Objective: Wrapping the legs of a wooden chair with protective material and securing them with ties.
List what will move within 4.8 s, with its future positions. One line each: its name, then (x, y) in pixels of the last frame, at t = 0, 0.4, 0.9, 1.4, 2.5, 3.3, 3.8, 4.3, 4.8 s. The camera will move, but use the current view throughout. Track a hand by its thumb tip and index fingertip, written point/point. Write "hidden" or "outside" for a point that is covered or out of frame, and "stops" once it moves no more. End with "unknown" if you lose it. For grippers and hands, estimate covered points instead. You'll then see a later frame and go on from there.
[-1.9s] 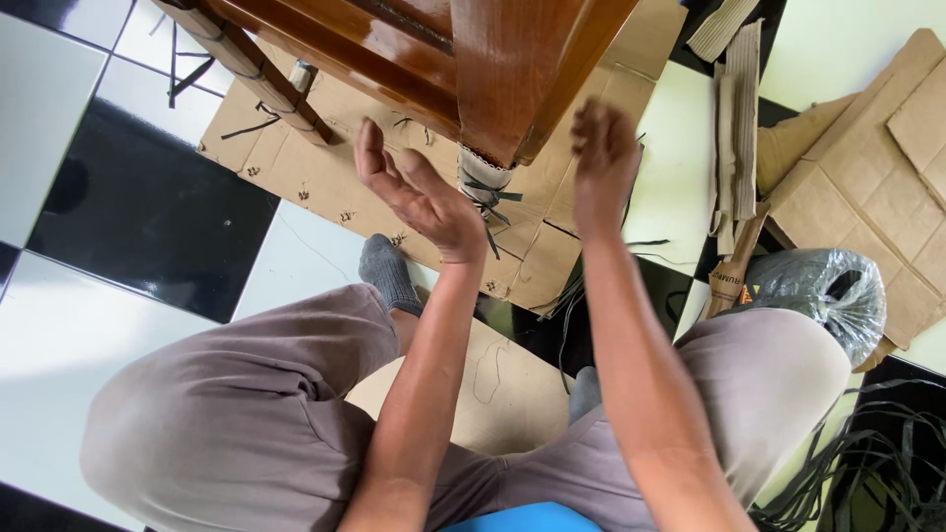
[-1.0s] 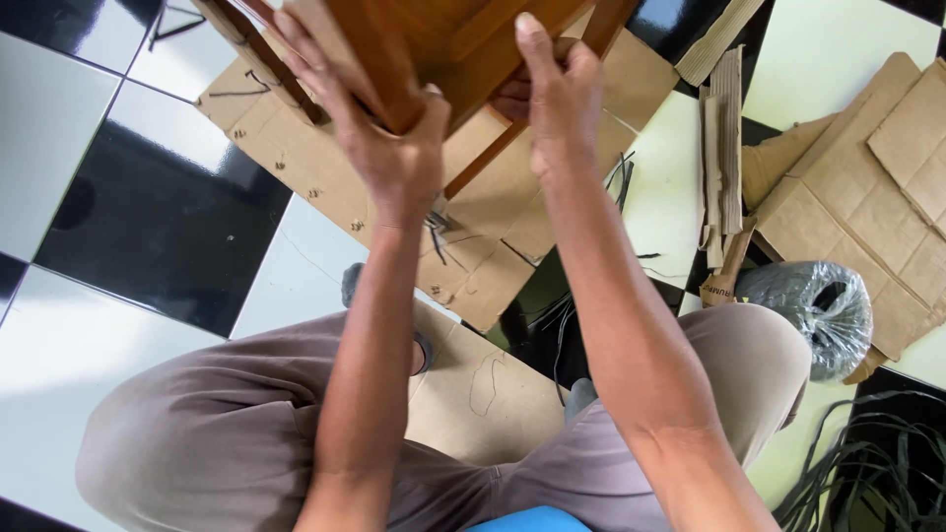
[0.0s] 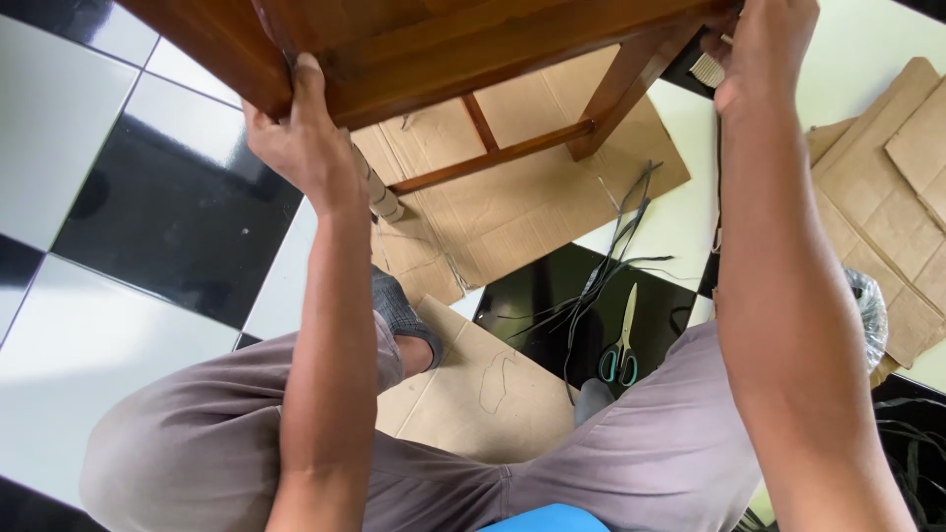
wooden chair: (458, 44) (434, 31) (398, 12) stops
large flat cardboard sheet: (495, 170) (459, 153) stops
corrugated cardboard strip: (754, 138) (754, 138) (754, 138) (740, 120) (772, 178) (570, 235) (463, 294) (465, 232) (432, 174)
wide corrugated cardboard strip: hidden hidden hidden (722, 153) (809, 147) (751, 189) stops
left hand: (306, 66)/(292, 63) (252, 7)/(239, 2) (467, 164)/(446, 160) (557, 276)/(557, 271) (556, 272)/(558, 269) (549, 228)/(534, 201) (488, 238)/(452, 225) (453, 241)/(450, 224) (411, 191)/(408, 171)
right hand: outside outside (651, 153)/(643, 172) (699, 229)/(705, 225) (719, 248)/(714, 243) (555, 310)/(545, 302) (528, 325)/(515, 319) (561, 227)/(546, 223) (510, 183)/(503, 162)

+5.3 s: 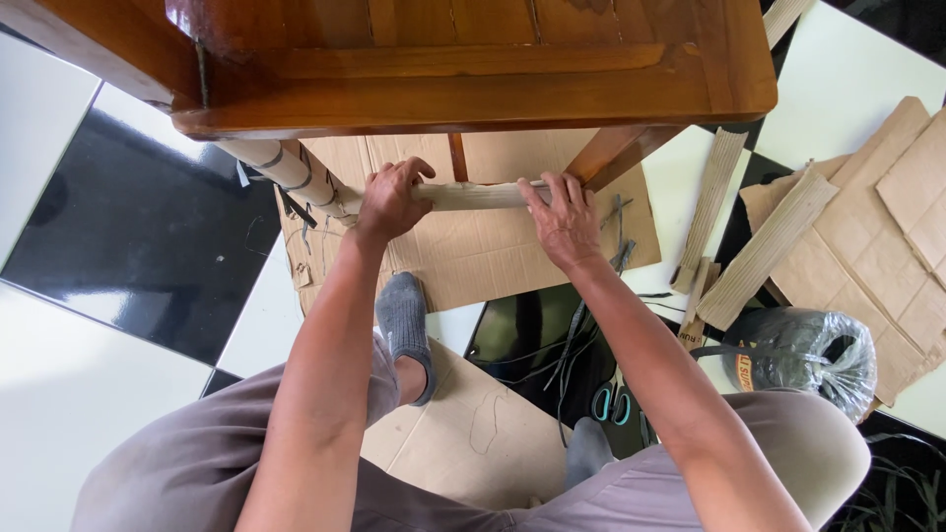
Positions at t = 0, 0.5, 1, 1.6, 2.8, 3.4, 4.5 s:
black plastic tie: hidden hidden hidden hidden (555, 279) (553, 280) (553, 251)
left hand: (428, 204)/(427, 176) (430, 209)/(431, 183) (437, 204)/(429, 195) (430, 216)/(429, 193) (565, 269)/(562, 273) (550, 255)/(548, 259) (548, 217)/(546, 195)
right hand: (534, 202)/(523, 181) (524, 200)/(524, 176) (528, 203)/(533, 185) (561, 248)/(562, 220) (555, 314)/(556, 305) (565, 295)/(551, 301) (562, 226)/(557, 219)

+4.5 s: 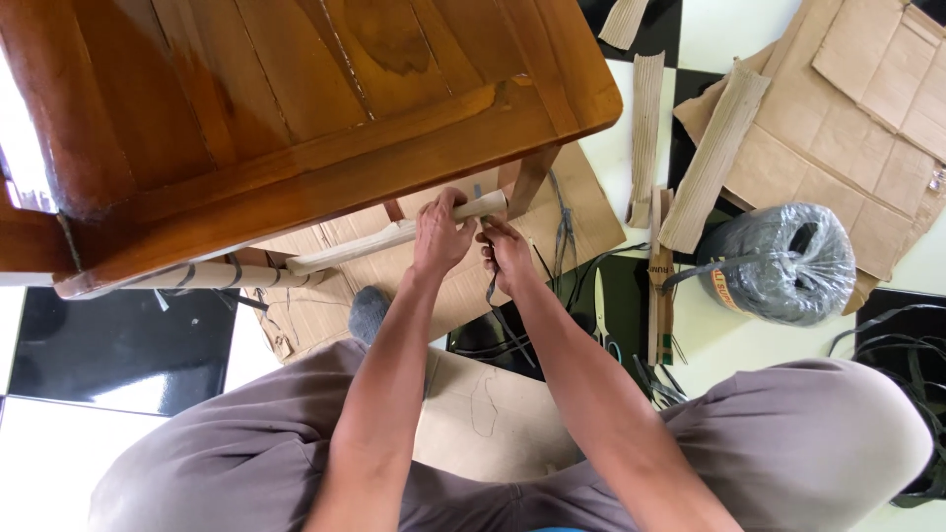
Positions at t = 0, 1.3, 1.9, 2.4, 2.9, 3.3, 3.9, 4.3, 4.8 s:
black plastic tie: (488, 251) (478, 223) (470, 203) (475, 203) (484, 217) (485, 223) (480, 219) (481, 215) (484, 210)
left hand: (473, 220)/(463, 200) (467, 180)/(470, 204) (483, 208)/(476, 206) (476, 195)/(471, 213) (485, 201)/(476, 220) (480, 209)/(475, 208) (479, 201)/(477, 202) (483, 213)/(484, 203) (485, 220)/(487, 209)
right hand: (488, 225)/(485, 220) (483, 224)/(478, 229) (465, 173)/(463, 168) (514, 220)/(500, 222) (475, 231)/(480, 232) (487, 245)/(490, 251) (491, 240)/(484, 234) (482, 232)/(473, 224) (495, 214)/(490, 207)

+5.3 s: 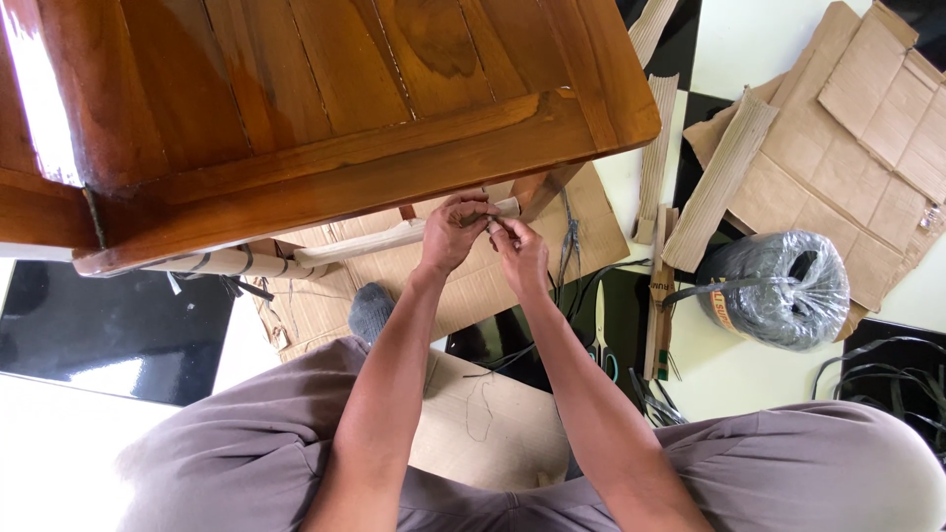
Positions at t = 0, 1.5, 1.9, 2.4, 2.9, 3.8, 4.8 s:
left hand: (489, 224)/(496, 212) (486, 218)/(482, 216) (466, 198)/(462, 203) (461, 191)/(462, 214) (484, 200)/(483, 209) (479, 225)/(486, 215) (478, 216)/(480, 212)
right hand: (495, 227)/(494, 223) (498, 228)/(502, 217) (505, 240)/(498, 233) (502, 251)/(498, 247) (483, 226)/(479, 217) (493, 220)/(494, 216) (488, 223)/(487, 219)

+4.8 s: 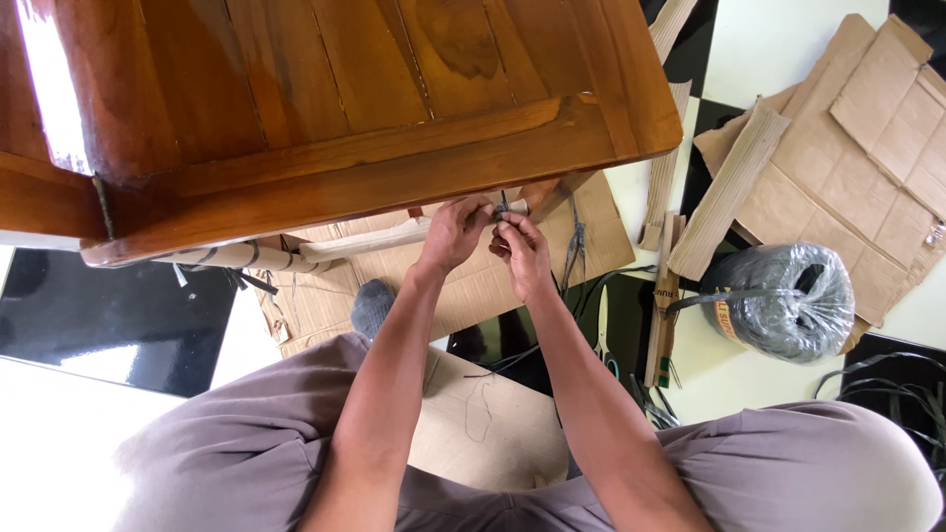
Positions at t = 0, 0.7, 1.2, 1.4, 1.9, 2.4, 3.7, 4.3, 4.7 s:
black plastic tie: hidden hidden (575, 260) (574, 257) (550, 251) (454, 270) (535, 259) stops
black plastic tie: hidden hidden hidden hidden (577, 228) (577, 228) (570, 282) (545, 277) (505, 272)
left hand: (490, 217)/(492, 213) (487, 211)/(481, 216) (487, 209)/(481, 210) (490, 206)/(482, 192) (482, 209)/(484, 210) (434, 207)/(431, 199) (514, 279)/(510, 282) (524, 283)/(524, 288) (481, 279)/(483, 280)
right hand: (499, 224)/(498, 221) (503, 244)/(502, 245) (521, 276)/(519, 272) (577, 282)/(577, 277) (564, 255)/(563, 247) (450, 289)/(454, 285) (559, 297)/(559, 297) (541, 279)/(535, 278) (499, 275)/(496, 282)

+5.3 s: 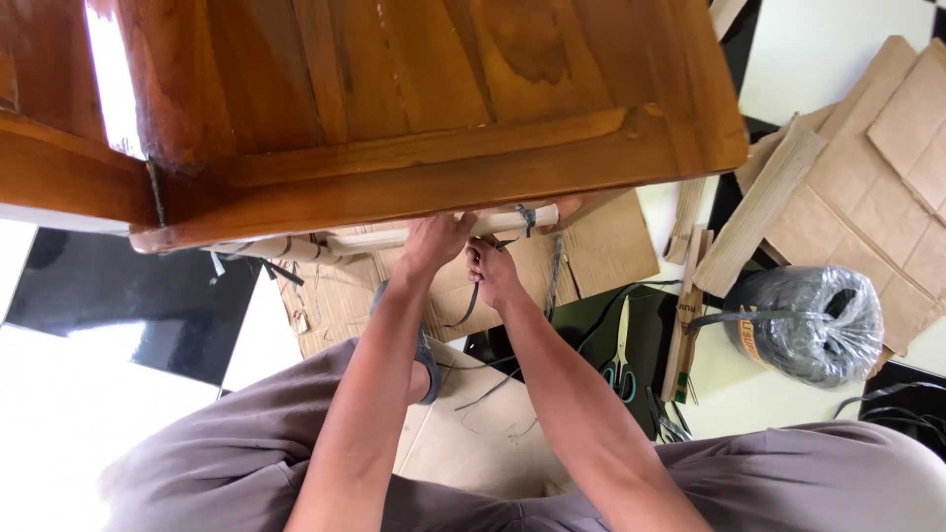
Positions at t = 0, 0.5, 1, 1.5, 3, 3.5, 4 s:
black plastic tie: (476, 281) (471, 279) (475, 258) (467, 221) (472, 237) (485, 239) (501, 234)
left hand: (465, 220)/(464, 211) (482, 213)/(471, 215) (473, 212)/(470, 212) (470, 212)/(468, 209) (468, 200)/(475, 209) (489, 212)/(493, 207) (493, 221)/(497, 217)
right hand: (471, 243)/(470, 243) (464, 252)/(468, 239) (471, 253)/(467, 248) (478, 227)/(476, 245) (471, 260)/(473, 261) (492, 251)/(478, 238) (501, 235)/(490, 228)

